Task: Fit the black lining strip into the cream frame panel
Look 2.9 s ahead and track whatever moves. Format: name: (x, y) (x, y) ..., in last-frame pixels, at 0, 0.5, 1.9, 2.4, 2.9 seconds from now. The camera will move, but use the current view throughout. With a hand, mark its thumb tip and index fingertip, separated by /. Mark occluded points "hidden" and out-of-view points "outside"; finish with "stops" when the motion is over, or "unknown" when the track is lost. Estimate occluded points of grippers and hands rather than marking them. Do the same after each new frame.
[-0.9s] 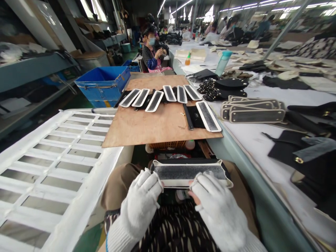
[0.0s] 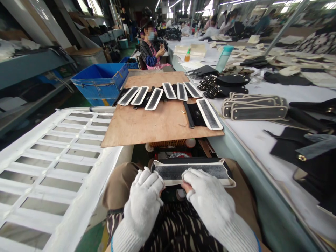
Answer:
left hand: (158, 183)/(164, 186) (161, 180)/(163, 182) (166, 199)/(176, 183) (170, 199)/(178, 188) (175, 193)/(181, 186)
right hand: (186, 182)/(186, 188) (189, 183)/(184, 186) (197, 214)/(184, 201) (193, 200)/(185, 198) (201, 198)/(192, 190)

